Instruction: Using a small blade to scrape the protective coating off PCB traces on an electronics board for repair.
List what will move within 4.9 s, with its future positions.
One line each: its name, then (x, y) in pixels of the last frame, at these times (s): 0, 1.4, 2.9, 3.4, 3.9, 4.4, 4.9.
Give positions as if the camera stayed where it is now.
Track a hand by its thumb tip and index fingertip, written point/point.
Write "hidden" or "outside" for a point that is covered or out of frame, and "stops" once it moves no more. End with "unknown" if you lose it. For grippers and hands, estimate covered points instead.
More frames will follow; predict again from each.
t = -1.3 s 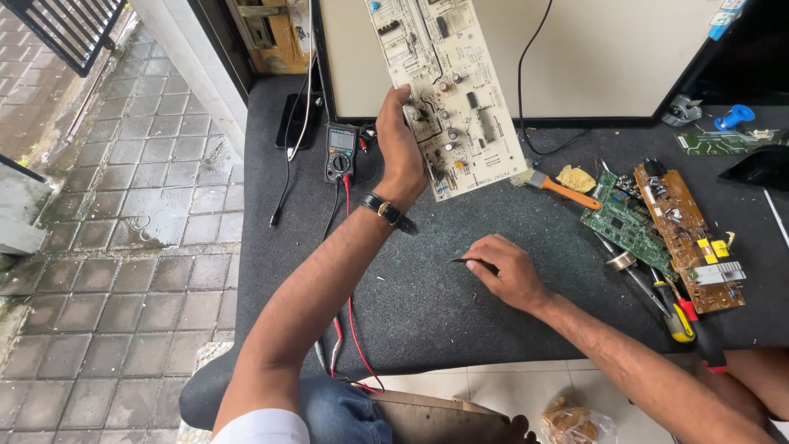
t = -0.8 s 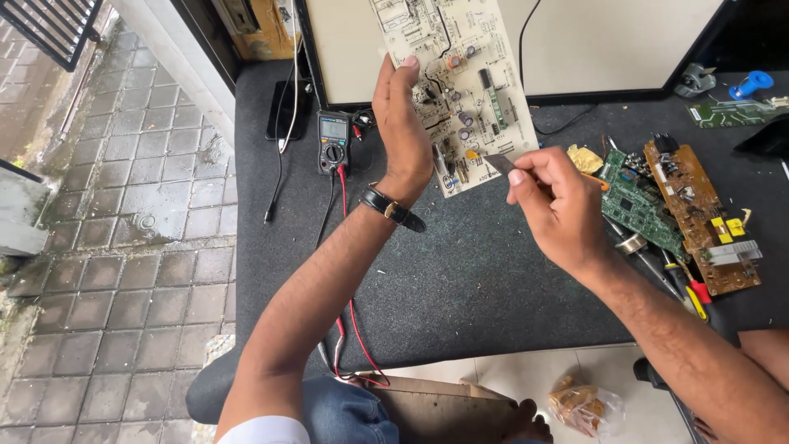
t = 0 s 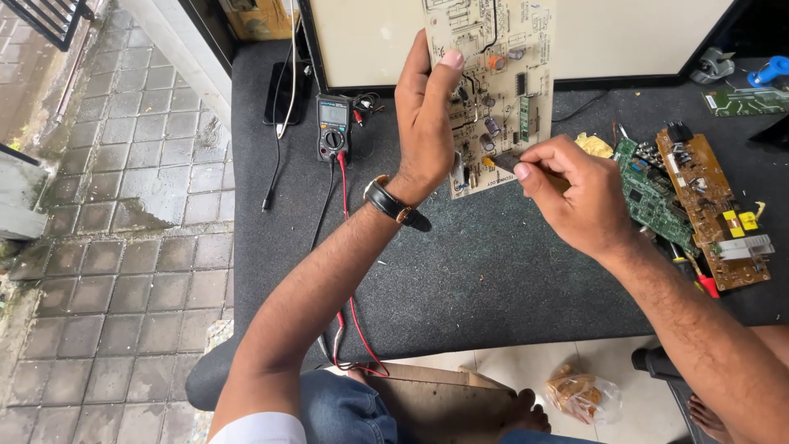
cream circuit board: (489, 74) (477, 76) (472, 96) (481, 105) (473, 159) (471, 163) (446, 192)
small scraping blade: (515, 166) (494, 179) (502, 208) (498, 222) (466, 255) (467, 264) (488, 261)
left hand: (452, 62)/(424, 26) (436, 68)/(417, 46) (425, 98)/(434, 93) (434, 101)/(460, 82) (463, 142)/(477, 129) (459, 140)/(475, 136) (461, 165)/(462, 172)
right hand: (520, 168)/(523, 166) (485, 185)/(491, 180) (505, 219)/(506, 214) (502, 233)/(499, 224) (473, 259)/(466, 257) (470, 270)/(464, 269) (479, 265)/(476, 266)

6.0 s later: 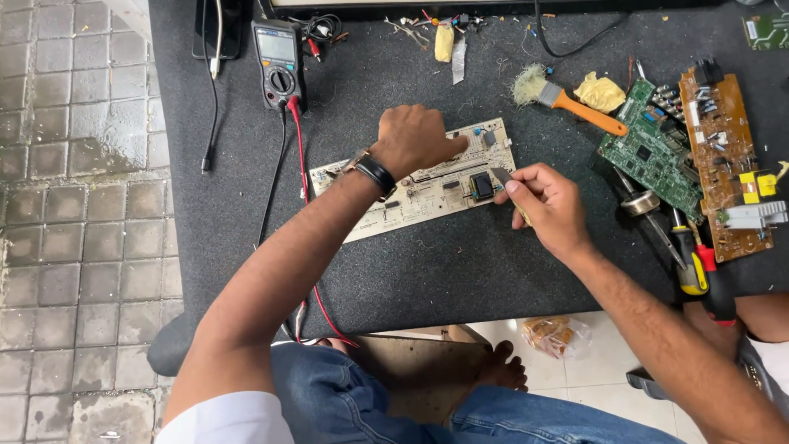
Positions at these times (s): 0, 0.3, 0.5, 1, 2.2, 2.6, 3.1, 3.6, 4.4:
cream circuit board: (417, 185) (416, 193) (412, 196) (413, 196) (434, 134) (458, 165) (460, 176) stops
small scraping blade: (510, 187) (502, 183) (499, 184) (502, 183) (539, 188) (534, 188) (533, 189) (512, 185) (483, 192)
left hand: (467, 144)/(428, 146) (453, 144)/(430, 148) (447, 138)/(431, 148) (444, 145)/(427, 151) (399, 59)/(410, 80) (410, 115)/(413, 130) (402, 84)/(390, 101) (427, 114)/(414, 82) (440, 117)/(436, 80)
right hand: (510, 184)/(509, 182) (505, 182)/(503, 179) (503, 182)/(502, 180) (504, 183)/(502, 179) (540, 176)/(540, 170) (536, 178)/(538, 172) (530, 182)/(533, 183) (514, 186)/(515, 183) (480, 194)/(481, 183)

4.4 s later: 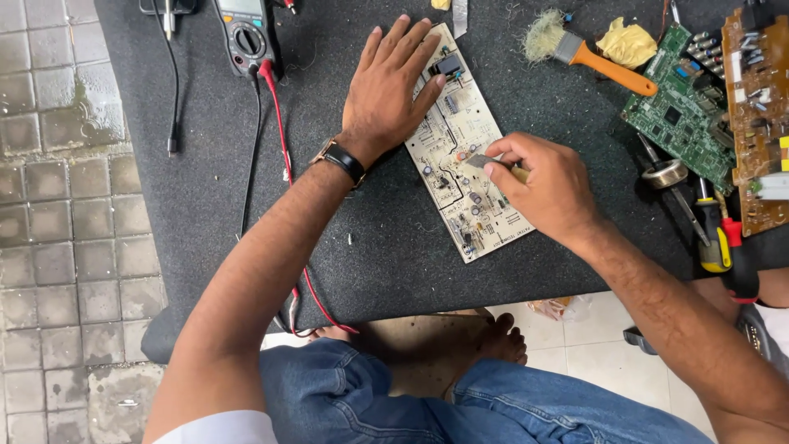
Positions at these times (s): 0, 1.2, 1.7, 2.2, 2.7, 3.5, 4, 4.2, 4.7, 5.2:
left hand: (443, 77)/(437, 31) (443, 78)/(439, 33) (456, 97)/(441, 34) (470, 164)/(436, 34) (471, 170)/(460, 44) (478, 168)/(457, 48) (471, 165)/(458, 46) (472, 164)/(459, 44) (471, 160)/(459, 52) (460, 155)/(454, 54)
right hand: (489, 168)/(491, 155) (477, 165)/(482, 158) (481, 166)/(486, 160) (486, 181)/(492, 171) (486, 177)/(493, 174) (485, 177)/(492, 174) (487, 180)/(493, 179) (486, 180)/(493, 176) (491, 180)/(492, 161) (504, 179)/(507, 158)

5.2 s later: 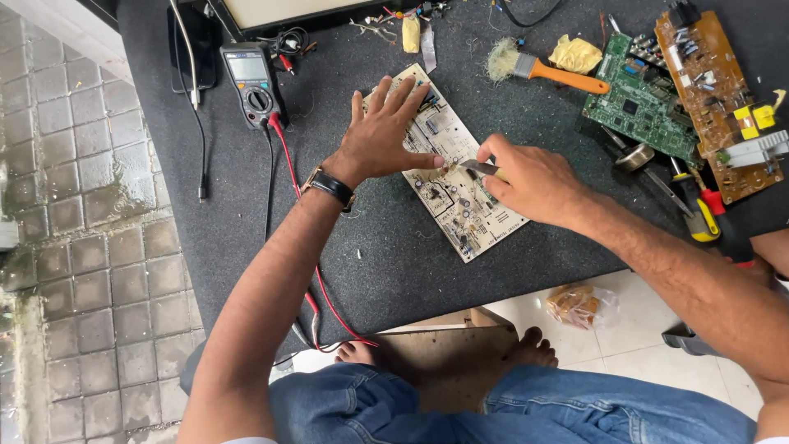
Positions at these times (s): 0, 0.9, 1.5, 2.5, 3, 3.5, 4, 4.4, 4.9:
small scraping blade: (481, 168) (463, 169) stops
right hand: (486, 180)/(486, 162) (471, 169)/(468, 177) (470, 171)/(468, 177) (468, 170)/(467, 179) (467, 172)/(466, 180) (468, 174)/(466, 181) (468, 174)/(469, 182) (465, 164)/(466, 173) (466, 171)/(468, 171)

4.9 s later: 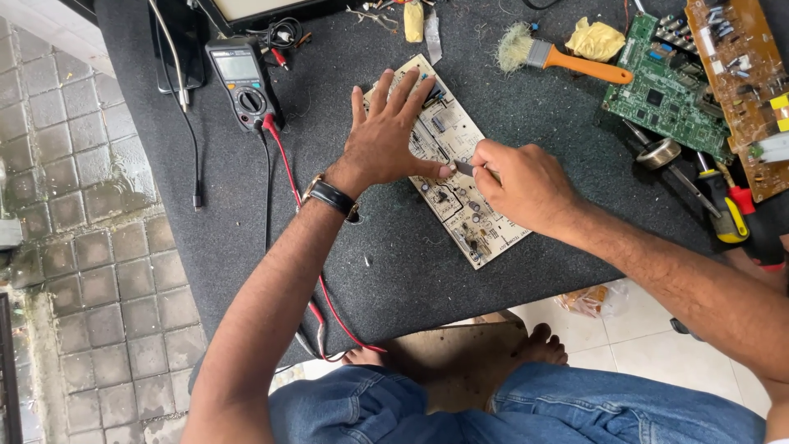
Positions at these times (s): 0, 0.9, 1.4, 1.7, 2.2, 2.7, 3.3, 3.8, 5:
right hand: (477, 171)/(478, 172) (478, 167)/(490, 172) (477, 173)/(474, 171) (478, 160)/(458, 152) (473, 161)/(451, 141) (475, 171)/(465, 166) (475, 168)/(479, 170) stops

